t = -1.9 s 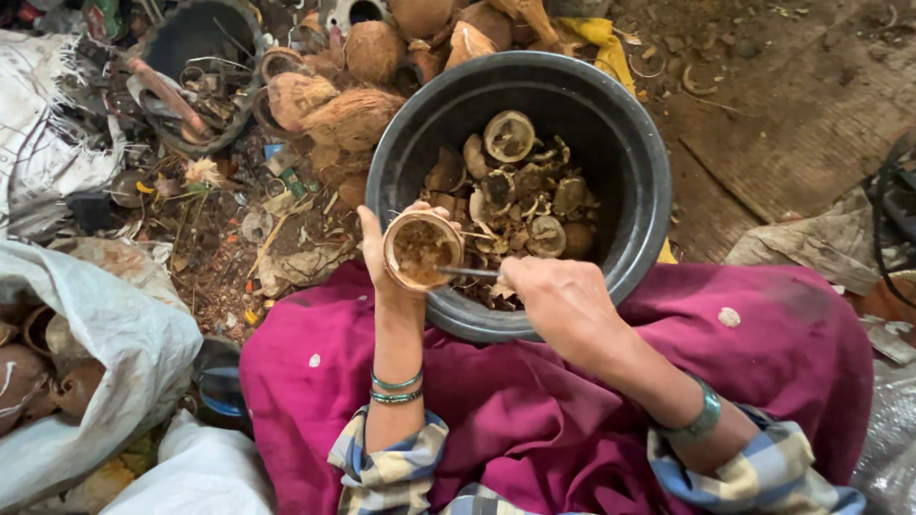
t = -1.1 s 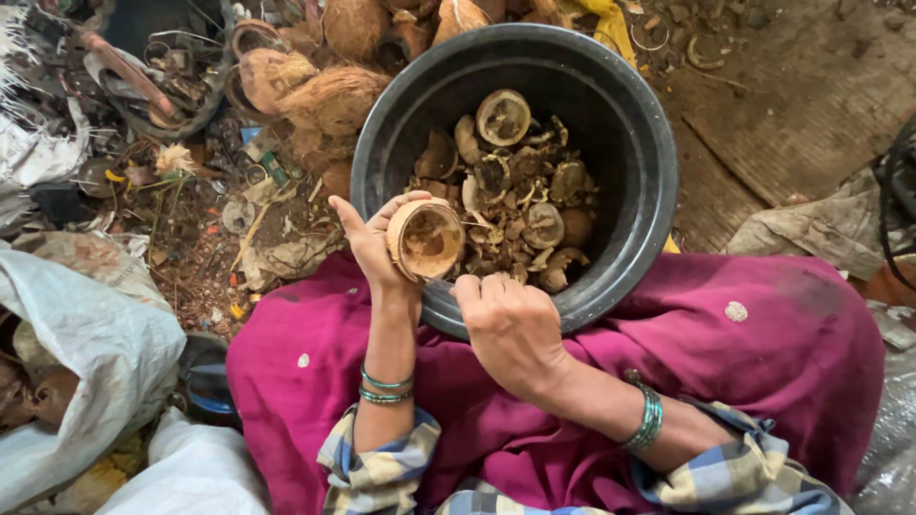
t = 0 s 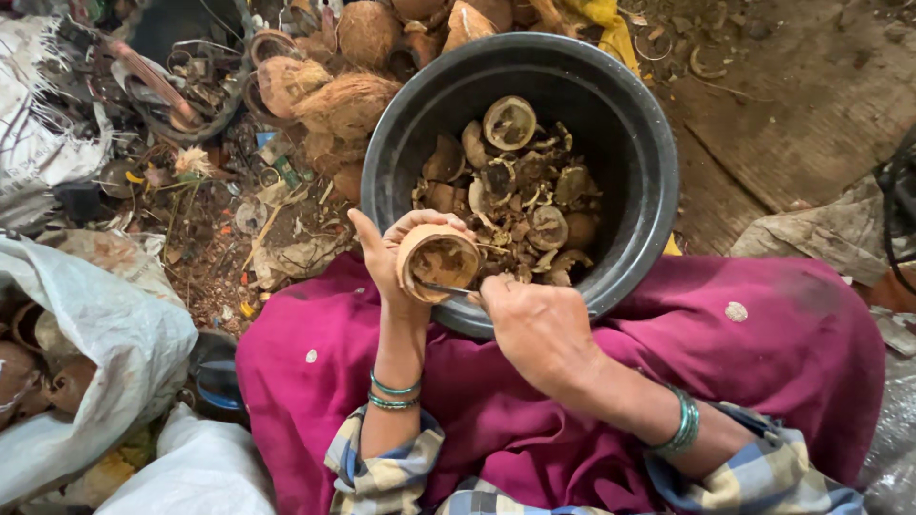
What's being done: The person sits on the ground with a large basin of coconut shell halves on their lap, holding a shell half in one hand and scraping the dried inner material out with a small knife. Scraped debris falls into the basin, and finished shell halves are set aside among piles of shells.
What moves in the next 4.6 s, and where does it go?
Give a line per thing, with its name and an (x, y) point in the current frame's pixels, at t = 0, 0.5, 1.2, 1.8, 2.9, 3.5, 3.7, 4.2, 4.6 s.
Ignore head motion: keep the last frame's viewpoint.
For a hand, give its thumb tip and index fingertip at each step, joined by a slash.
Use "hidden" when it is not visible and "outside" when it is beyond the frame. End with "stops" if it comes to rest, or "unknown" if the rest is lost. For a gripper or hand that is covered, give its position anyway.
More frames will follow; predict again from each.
coconut shell half: (438, 263) (430, 246) (432, 252) (441, 251) (430, 234) (444, 261) (444, 251) (439, 237) (439, 262)
small metal knife: (452, 290) (447, 284) (460, 279) (458, 289) (470, 247) (464, 300) (456, 285) (470, 251) (476, 257)
left hand: (347, 215)/(437, 219) (336, 218)/(422, 205) (349, 209)/(427, 208) (356, 206)/(441, 210) (347, 214)/(424, 196) (355, 213)/(443, 217) (358, 210)/(445, 210) (359, 206)/(427, 196) (364, 204)/(428, 219)
right hand: (496, 300)/(500, 303) (466, 295)/(486, 302) (490, 289)/(499, 291) (485, 303)/(487, 304) (489, 267)/(504, 269) (492, 309)/(494, 307) (486, 301)/(488, 302) (500, 264)/(505, 265) (508, 271)/(504, 270)

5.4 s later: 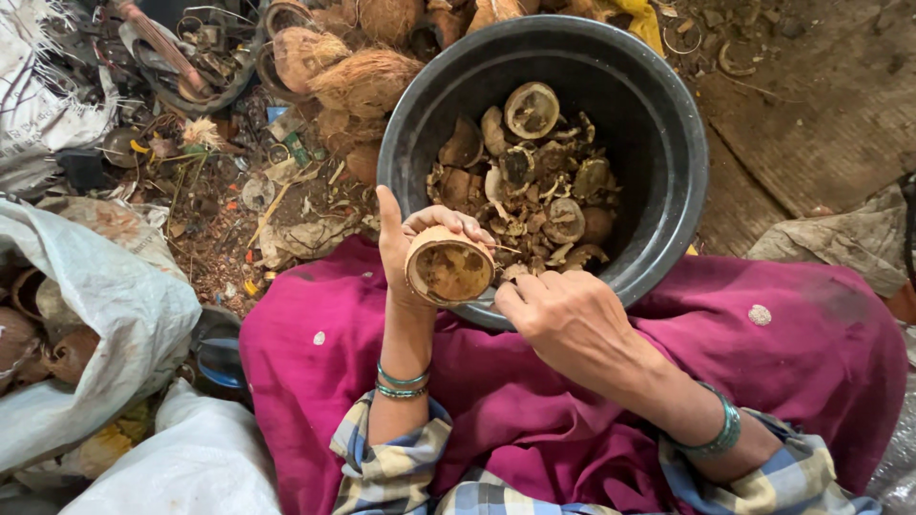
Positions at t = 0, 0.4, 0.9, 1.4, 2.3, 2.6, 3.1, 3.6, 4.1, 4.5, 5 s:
coconut shell half: (449, 266) (454, 269) (448, 251) (441, 255) (452, 257) (454, 257) (458, 258) (463, 239) (464, 251) (460, 261) (461, 265)
small metal knife: (484, 303) (488, 306) (479, 299) (476, 278) (470, 291) (470, 291) (475, 292) (476, 275) (482, 283) (483, 292) (493, 306)
left hand: (377, 191)/(450, 230) (381, 190)/(455, 232) (362, 191)/(451, 208) (365, 193)/(442, 211) (374, 189)/(453, 213) (376, 189)/(454, 215) (379, 187)/(465, 216) (372, 184)/(466, 199) (379, 188)/(474, 214) (378, 188)/(472, 220) (382, 189)/(472, 226)
right hand: (522, 311)/(520, 302) (525, 313)/(523, 304) (505, 306)/(505, 304) (528, 291)/(513, 287) (505, 300)/(511, 300) (505, 299)/(511, 299) (510, 299)/(512, 297) (523, 291)/(509, 287) (513, 294)/(509, 290) (522, 300)/(515, 298) (523, 310)/(516, 305)

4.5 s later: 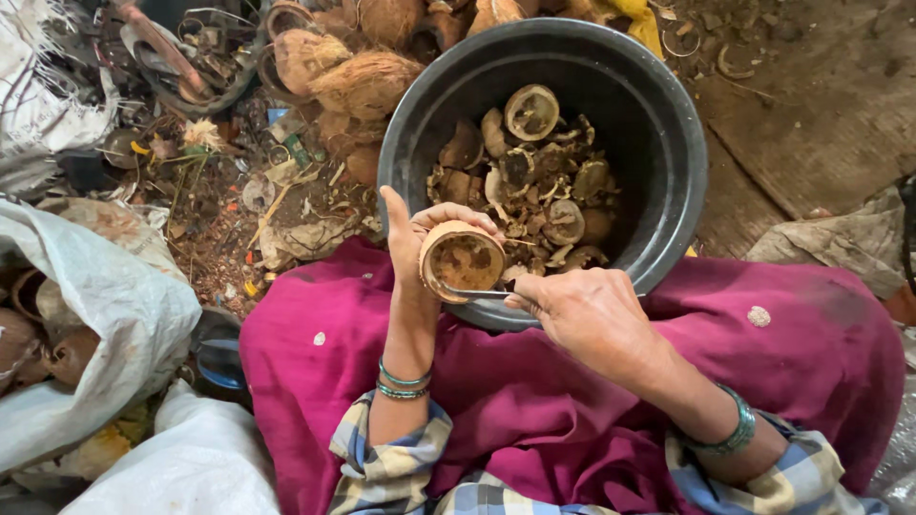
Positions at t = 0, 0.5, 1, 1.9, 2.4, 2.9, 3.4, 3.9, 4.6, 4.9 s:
coconut shell half: (461, 262) (462, 267) (457, 268) (459, 239) (454, 260) (461, 261) (455, 235) (455, 253) (458, 251) (454, 237)
small metal knife: (484, 293) (494, 307) (489, 310) (475, 266) (492, 304) (480, 304) (472, 276) (499, 267) (477, 296) (476, 282)
left hand: (379, 190)/(472, 221) (383, 190)/(473, 227) (385, 189)/(466, 227) (363, 197)/(454, 197) (376, 191)/(462, 218) (388, 186)/(474, 220) (368, 187)/(453, 193) (377, 188)/(462, 209) (369, 192)/(465, 211) (358, 197)/(452, 195)
right hand: (522, 301)/(516, 299) (523, 311)/(517, 306) (514, 314)/(522, 308) (514, 283)/(508, 283) (523, 307)/(521, 304) (508, 318)/(514, 322) (501, 285)/(507, 289) (531, 279)/(534, 278) (493, 306)/(505, 308) (503, 290)/(507, 292)

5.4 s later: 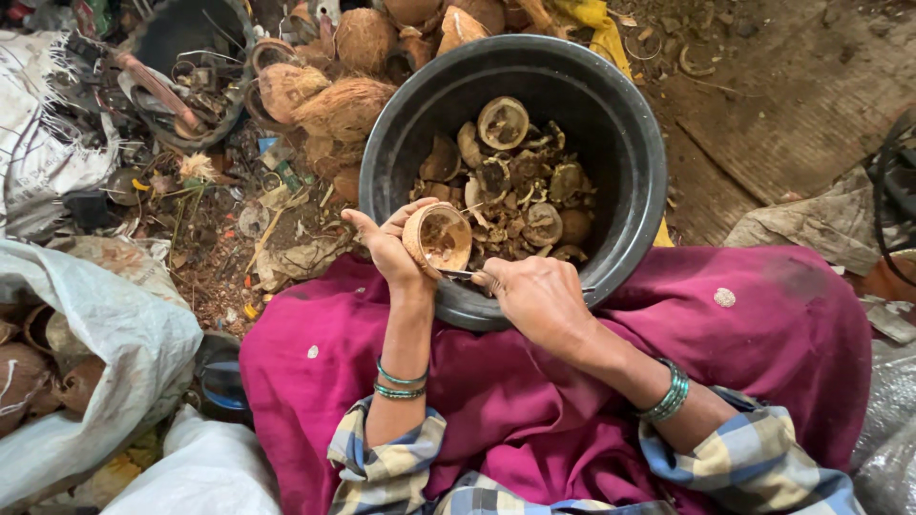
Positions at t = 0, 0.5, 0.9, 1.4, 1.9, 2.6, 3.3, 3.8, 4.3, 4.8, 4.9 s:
coconut shell half: (437, 239) (443, 257) (441, 263) (437, 251) (435, 238) (441, 254) (434, 238) (468, 245) (436, 237) stops
small metal knife: (458, 273) (467, 292) (459, 301) (448, 291) (448, 270) (458, 292) (455, 279) (488, 263) (492, 240) (480, 236) (485, 236)
left hand: (344, 216)/(428, 201) (365, 204)/(448, 218) (374, 203)/(451, 221) (358, 208)/(439, 210) (341, 217)/(423, 200) (356, 206)/(440, 214) (347, 215)/(434, 204) (432, 216)/(472, 213) (352, 213)/(429, 201) (335, 230)/(411, 205) (337, 235)/(412, 208)
right hand: (482, 278)/(489, 282) (494, 298)/(499, 298) (488, 308)/(492, 308) (461, 298)/(477, 301) (473, 279)/(481, 282) (490, 296)/(493, 299) (483, 282)/(484, 284) (505, 272)/(511, 279) (515, 254)/(529, 263) (520, 254)/(524, 257) (524, 258)/(522, 257)

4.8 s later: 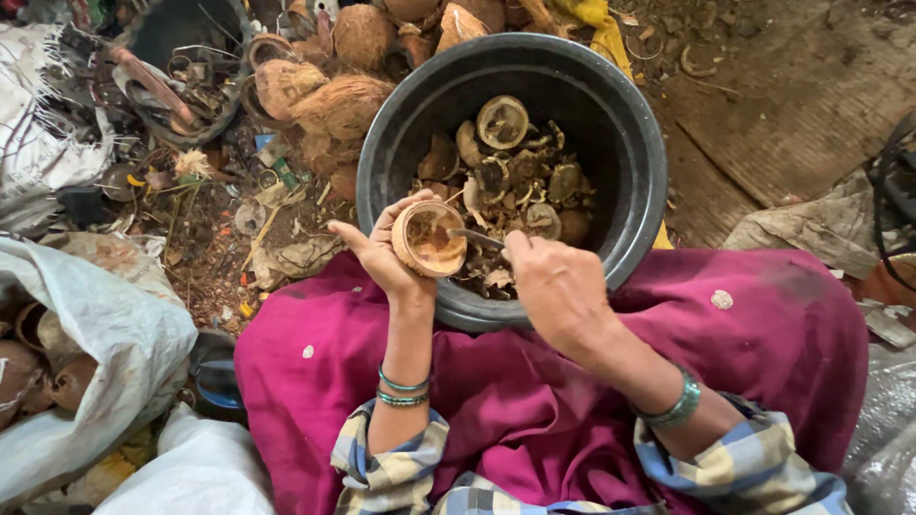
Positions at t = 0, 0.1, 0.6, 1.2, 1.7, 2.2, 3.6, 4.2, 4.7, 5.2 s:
coconut shell half: (429, 239) (431, 238) (435, 243) (445, 249) (436, 258) (432, 266) (438, 259) stops
small metal knife: (478, 236) (483, 236) (477, 230) (477, 230) (478, 259) (454, 295) (461, 275) (450, 282) stops
left hand: (332, 228)/(409, 203) (335, 234)/(410, 207) (343, 213)/(420, 205) (356, 210)/(439, 209) (351, 211)/(432, 216) (351, 214)/(430, 224) (357, 213)/(433, 216) (358, 213)/(441, 222) stops
right hand: (518, 255)/(522, 257) (522, 259)/(520, 257) (518, 258)/(513, 248) (522, 259)/(515, 248) (505, 271)/(511, 263) (503, 306)/(481, 290) (491, 289)/(495, 283) (480, 293)/(493, 289) stops

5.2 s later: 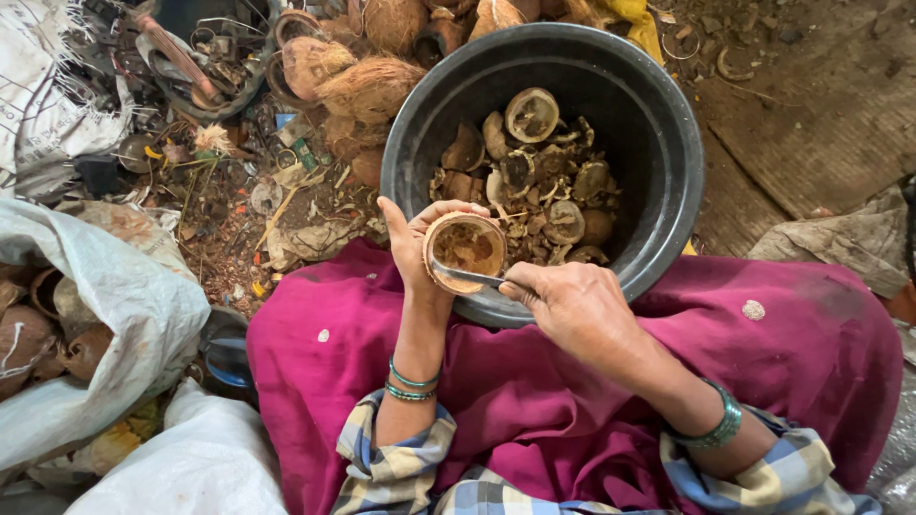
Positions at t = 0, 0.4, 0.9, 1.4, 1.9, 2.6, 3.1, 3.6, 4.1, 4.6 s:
coconut shell half: (464, 252) (467, 253) (466, 240) (450, 246) (465, 269) (458, 227) (449, 239) (471, 253) (472, 207) (482, 193)
small metal knife: (474, 276) (480, 276) (501, 260) (513, 257) (488, 305) (481, 259) (496, 257) (493, 249) (490, 242) (505, 220)
left hand: (378, 199)/(464, 208) (383, 198)/(469, 211) (398, 194)/(472, 203) (369, 196)/(450, 203) (392, 195)/(477, 231) (401, 192)/(466, 191) (361, 192)/(446, 198) (398, 196)/(477, 220) (406, 152)/(477, 171) (420, 127)/(486, 147)
right hand: (505, 291)/(513, 285) (511, 288)/(513, 279) (542, 265)/(541, 262) (541, 268)/(552, 267) (523, 320)/(519, 308) (506, 272)/(508, 275) (535, 276)/(532, 275) (506, 308)/(506, 306) (513, 258)/(508, 250) (513, 230)/(518, 229)

